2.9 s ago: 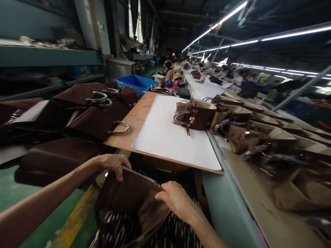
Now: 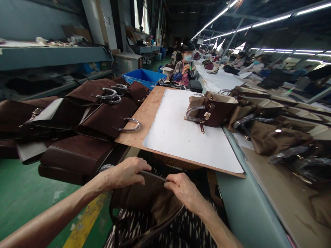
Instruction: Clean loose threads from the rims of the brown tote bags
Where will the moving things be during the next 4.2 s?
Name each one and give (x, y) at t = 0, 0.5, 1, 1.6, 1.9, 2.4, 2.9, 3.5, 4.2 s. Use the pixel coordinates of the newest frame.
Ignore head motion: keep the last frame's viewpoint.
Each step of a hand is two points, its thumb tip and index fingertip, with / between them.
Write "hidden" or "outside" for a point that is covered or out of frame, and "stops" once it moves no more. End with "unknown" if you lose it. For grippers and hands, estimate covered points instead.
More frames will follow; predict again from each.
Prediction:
left hand: (143, 179)/(149, 175) (142, 173)/(144, 176) (143, 173)/(144, 176) (147, 174)/(151, 176) (150, 175)/(151, 179) (132, 174)/(137, 172) (133, 170)/(138, 168) (134, 172)/(136, 175) (131, 189)/(140, 185)
right hand: (167, 184)/(174, 193) (166, 184)/(172, 193) (164, 184)/(170, 193) (159, 178)/(160, 185) (157, 177)/(157, 183) (155, 177)/(158, 184) (155, 176)/(156, 183) stops

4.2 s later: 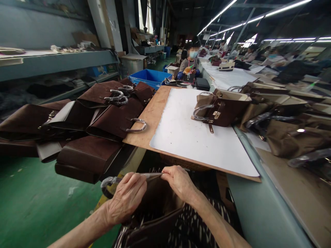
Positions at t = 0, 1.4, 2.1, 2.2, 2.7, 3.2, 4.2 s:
left hand: (140, 190)/(149, 186) (143, 175)/(146, 173) (144, 172)/(147, 171) (143, 174)/(147, 171) (143, 176)/(146, 175) (146, 175)/(147, 177) (142, 178)/(143, 181)
right hand: (163, 176)/(164, 182) (161, 176)/(164, 182) (163, 177)/(169, 184) (164, 177)/(171, 184) (165, 176)/(173, 184) (161, 176)/(166, 184) (150, 178)/(152, 186)

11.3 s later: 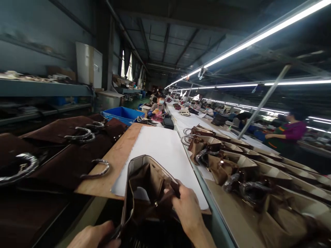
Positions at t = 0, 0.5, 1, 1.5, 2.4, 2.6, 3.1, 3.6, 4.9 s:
dark brown tote bag: (147, 196) (130, 234) outside outside outside outside outside outside outside

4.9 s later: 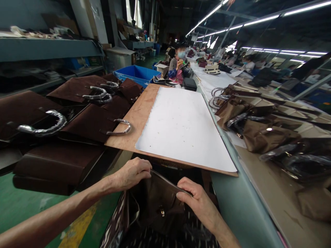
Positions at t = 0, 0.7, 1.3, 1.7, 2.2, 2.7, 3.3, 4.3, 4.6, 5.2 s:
dark brown tote bag: (153, 207) (156, 204) (155, 205) (151, 210) (147, 213) (146, 211) (145, 212) (138, 215) (138, 216) (146, 214)
left hand: (149, 174)/(147, 179) (149, 171)/(147, 172) (150, 170)/(148, 172) (146, 174)/(152, 174) (143, 179)/(147, 181) (143, 179)/(147, 180) (143, 181)/(148, 183) (144, 179)/(148, 182) (146, 181)/(148, 184) (147, 181)/(147, 184)
right hand: (179, 193)/(181, 202) (180, 192)/(182, 201) (180, 192)/(182, 200) (178, 192)/(180, 199) (176, 185)/(172, 193) (172, 186)/(171, 188) (171, 184)/(170, 188) (155, 181)/(154, 186) (152, 180)/(150, 185) (177, 189)/(175, 195)

